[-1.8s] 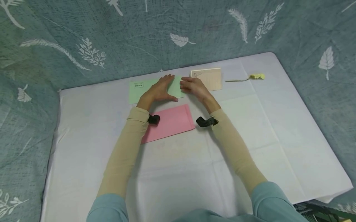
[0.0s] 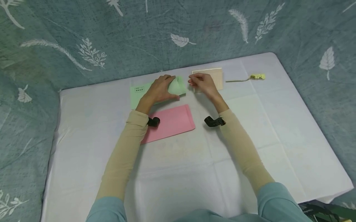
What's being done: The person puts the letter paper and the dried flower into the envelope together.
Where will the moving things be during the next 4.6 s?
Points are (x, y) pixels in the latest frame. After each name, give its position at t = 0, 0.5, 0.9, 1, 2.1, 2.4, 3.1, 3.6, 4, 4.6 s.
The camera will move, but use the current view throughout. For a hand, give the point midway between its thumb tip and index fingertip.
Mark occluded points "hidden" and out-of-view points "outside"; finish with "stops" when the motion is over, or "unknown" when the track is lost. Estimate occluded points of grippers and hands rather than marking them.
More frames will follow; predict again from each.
beige folded letter paper: (207, 80) (207, 80) (207, 81) (207, 81) (204, 82) (200, 80) (197, 81) (195, 83) (193, 84) (193, 85)
right hand: (184, 78) (204, 69) (209, 76) (207, 79) (208, 80) (206, 78) (202, 79) (201, 80) (198, 81) (197, 82)

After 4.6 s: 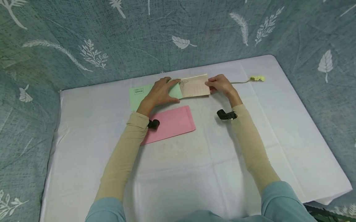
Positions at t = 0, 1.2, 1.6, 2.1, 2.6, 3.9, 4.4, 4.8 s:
beige folded letter paper: (194, 86) (185, 88) (182, 88) (179, 89) (176, 90) (169, 92) hidden hidden
right hand: (198, 83) (191, 85) (188, 86) (186, 86) (183, 87) (177, 88) (175, 89) (174, 89)

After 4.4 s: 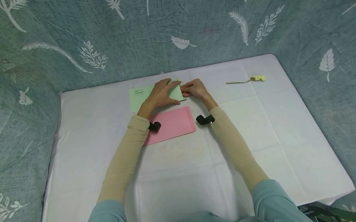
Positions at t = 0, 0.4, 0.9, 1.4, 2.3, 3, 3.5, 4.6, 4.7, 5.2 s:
yellow dried flower with stem: (250, 80) (250, 80) (250, 80) (250, 80) (251, 80) (251, 79) (248, 80) (225, 80) (223, 81) (209, 83)
right hand: (175, 89) (174, 90) (181, 86) (199, 81) (248, 72) (250, 78) (248, 78) (225, 78) (224, 78) (211, 79)

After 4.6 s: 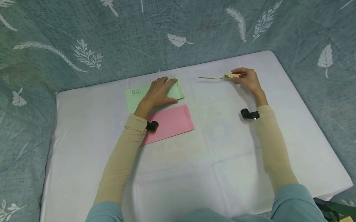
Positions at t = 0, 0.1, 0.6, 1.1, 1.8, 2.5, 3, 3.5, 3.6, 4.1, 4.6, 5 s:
yellow dried flower with stem: (222, 78) (220, 78) (207, 81) (197, 82) (187, 84) (182, 84) stops
right hand: (223, 76) (221, 76) (208, 78) (198, 79) (186, 81) (176, 82) stops

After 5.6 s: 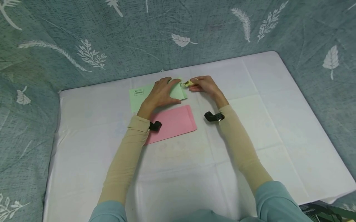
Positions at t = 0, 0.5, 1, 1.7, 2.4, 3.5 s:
right hand: (184, 81) (174, 83) (180, 81) (178, 83) (174, 85) (176, 86)

